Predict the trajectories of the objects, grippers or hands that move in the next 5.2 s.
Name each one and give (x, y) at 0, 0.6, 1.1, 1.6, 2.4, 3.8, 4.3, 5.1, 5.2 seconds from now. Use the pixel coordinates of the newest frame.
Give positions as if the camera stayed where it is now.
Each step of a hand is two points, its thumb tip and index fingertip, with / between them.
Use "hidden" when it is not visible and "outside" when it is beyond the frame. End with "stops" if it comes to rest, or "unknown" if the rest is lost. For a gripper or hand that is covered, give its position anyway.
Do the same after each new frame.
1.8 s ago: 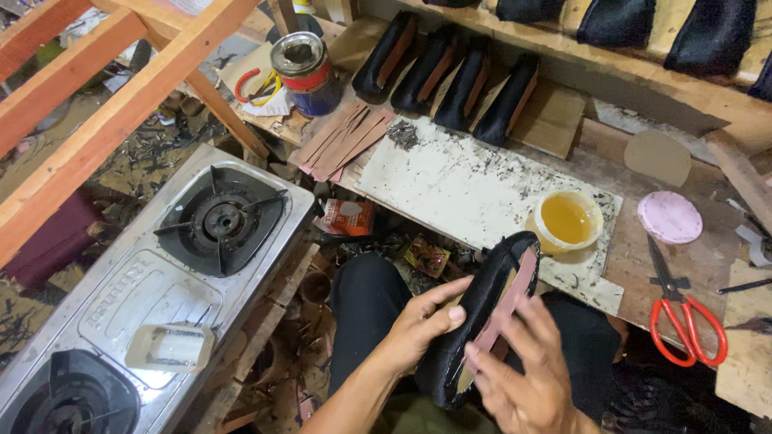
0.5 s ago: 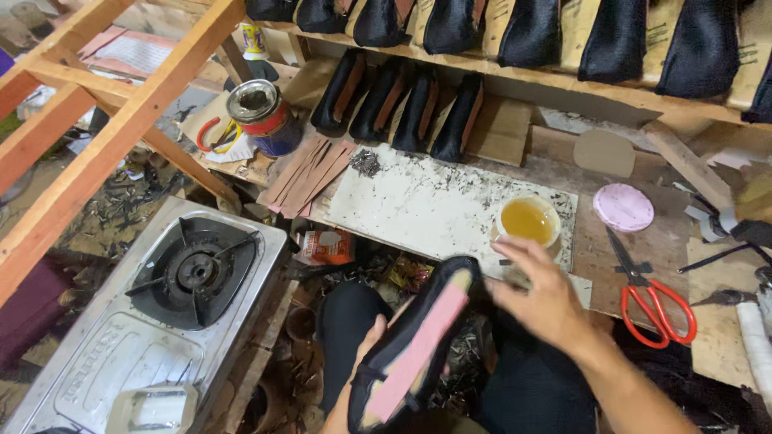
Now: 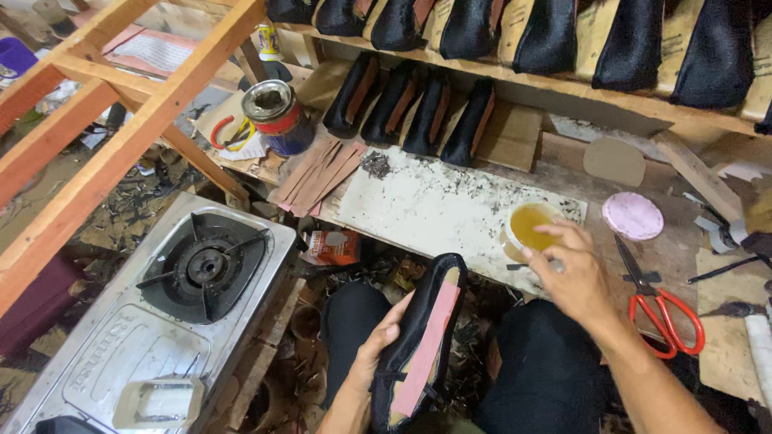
black shoe on wooden last with pink sole strip: (419, 342) (452, 345) (457, 342) (452, 333) (436, 329) (454, 321) (455, 321) (426, 321) (424, 318)
left hand: (396, 324)/(421, 295) (430, 325)/(456, 295) (430, 333)/(458, 299) (424, 325)/(447, 287) (405, 325)/(430, 287) (425, 333)/(439, 285) (427, 336)/(440, 286) (398, 310)/(437, 282) (399, 307)/(433, 279)
right hand: (526, 259)/(532, 262) (485, 331)/(477, 293) (499, 308)/(491, 286) (504, 294)/(499, 273) (524, 262)/(521, 262) (490, 288)/(487, 261) (491, 286)/(488, 264) (504, 273)/(502, 260) (514, 245)/(522, 227)

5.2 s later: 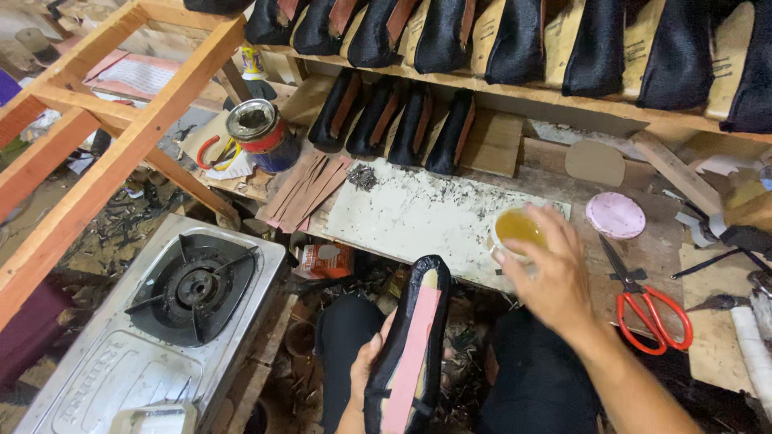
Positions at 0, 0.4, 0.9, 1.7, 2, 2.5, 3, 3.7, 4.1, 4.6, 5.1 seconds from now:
black shoe on wooden last with pink sole strip: (408, 347) (422, 345) (440, 344) (430, 337) (417, 338) (429, 325) (439, 327) (435, 322) (424, 326) (413, 318) (438, 314)
left hand: (379, 337)/(417, 302) (396, 336)/(412, 299) (413, 343)/(430, 299) (404, 324)/(417, 290) (388, 331)/(403, 297) (405, 330)/(407, 286) (416, 336)/(419, 284) (414, 321)/(414, 280) (402, 315)/(410, 284) (383, 316)/(396, 281) (409, 306)/(429, 265)
right hand: (498, 263)/(507, 243) (515, 254)/(518, 257) (466, 335)/(450, 311) (460, 343)/(451, 323) (499, 254)/(517, 226) (474, 338)/(464, 313) (459, 344)/(443, 308) (447, 374)/(435, 350) (492, 277)/(496, 254) (513, 247)/(518, 254) (440, 374)/(424, 330)

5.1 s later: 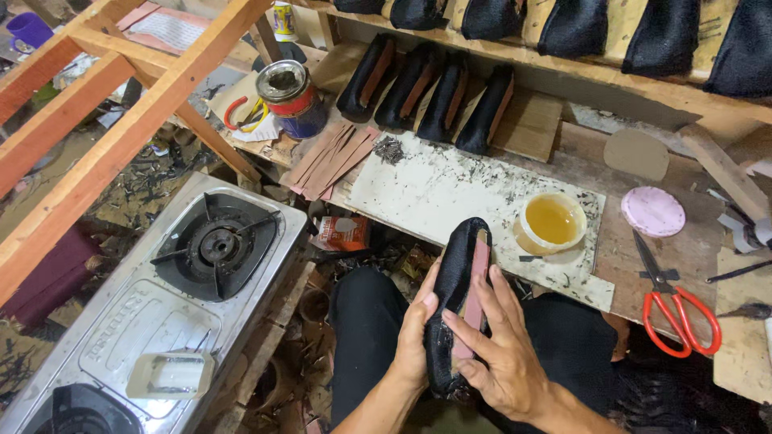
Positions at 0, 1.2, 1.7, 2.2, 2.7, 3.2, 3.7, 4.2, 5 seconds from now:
black shoe on wooden last with pink sole strip: (460, 307) (459, 314) (453, 323) (450, 320) (453, 321) (452, 329) (459, 335) (458, 317) (457, 312)
left hand: (430, 296)/(453, 254) (440, 292)/(472, 264) (429, 293)/(462, 284) (424, 293)/(453, 292) (435, 299)/(463, 276) (435, 302)/(465, 297) (439, 305)/(470, 313) (434, 302)/(462, 275) (421, 319)/(440, 268)
right hand: (456, 370)/(443, 322) (464, 376)/(446, 351) (491, 310)/(491, 285) (544, 232)/(550, 234) (459, 364)/(440, 337) (452, 384)/(436, 364) (449, 392)/(435, 374) (458, 399)/(446, 379) (470, 354)/(461, 331)

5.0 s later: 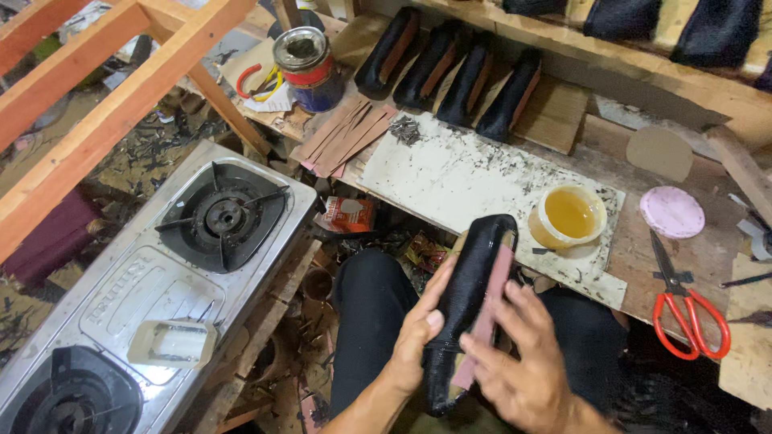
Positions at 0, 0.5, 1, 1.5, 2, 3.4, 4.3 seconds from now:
black shoe on wooden last with pink sole strip: (470, 311) (443, 320) (468, 322) (445, 311) (450, 291) (462, 296) (472, 280)
left hand: (433, 316)/(454, 263) (396, 315)/(440, 275) (421, 319)/(464, 277) (409, 303)/(442, 268) (415, 281)/(448, 249) (426, 290)/(452, 247) (368, 258)/(426, 247)
right hand: (482, 357)/(474, 332) (548, 236)/(566, 218) (520, 305)/(505, 269) (538, 243)/(556, 215) (510, 311)/(502, 298) (486, 356)/(484, 314) (545, 298)/(572, 243)

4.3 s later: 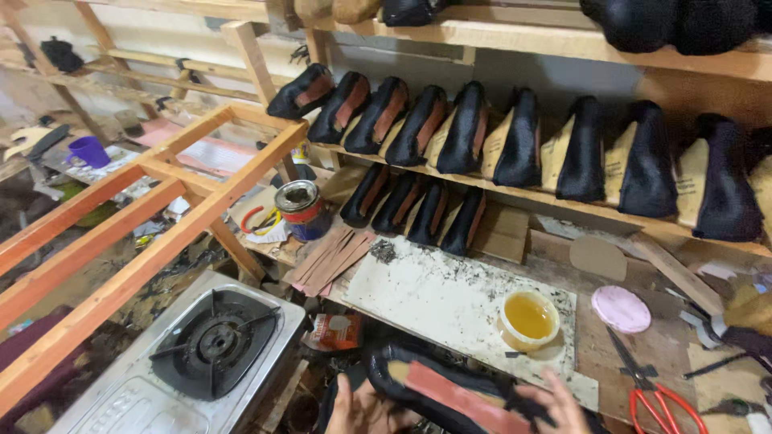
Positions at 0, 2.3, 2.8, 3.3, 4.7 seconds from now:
black shoe on wooden last with pink sole strip: (449, 391) outside outside outside hidden
black shoe on wooden last with pink sole strip: (632, 22) (632, 22) (648, 3) (539, 184) (446, 428)
left hand: (347, 375)/(401, 360) outside/(499, 21) outside (525, 197)/(550, 185) (424, 413)/(434, 368)

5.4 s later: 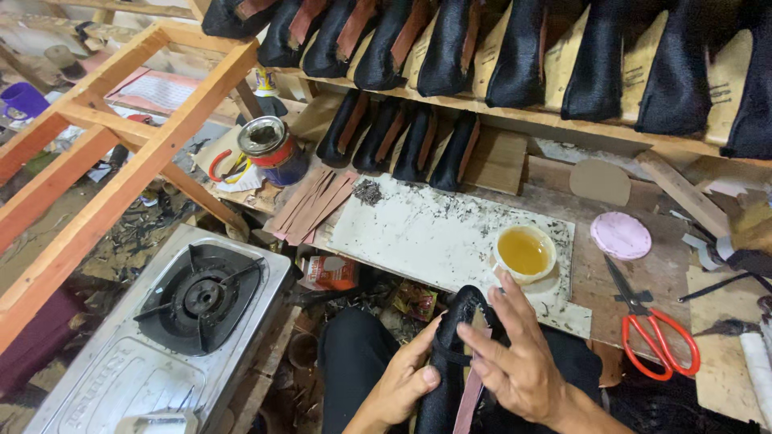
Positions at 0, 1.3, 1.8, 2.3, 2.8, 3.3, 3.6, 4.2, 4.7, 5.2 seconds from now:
black shoe on wooden last with pink sole strip: (457, 368) (449, 366) (429, 363) (445, 369) (440, 369) (422, 364) (437, 367) (447, 376) stops
left hand: (434, 372)/(452, 316) (439, 360)/(445, 313) (406, 342)/(414, 309) (429, 355)/(435, 309) (415, 334)/(432, 319) (394, 345)/(414, 328) (414, 353)/(431, 327) (425, 366)/(443, 335) (424, 355)/(443, 331) (426, 359)/(441, 334)
right hand: (475, 357)/(461, 331) (470, 361)/(458, 338) (512, 278)/(526, 255) (468, 358)/(454, 329) (482, 341)/(470, 330) (521, 271)/(532, 261) (482, 364)/(470, 334) (475, 358)/(460, 334) (467, 374)/(450, 354) (468, 346)/(455, 325)

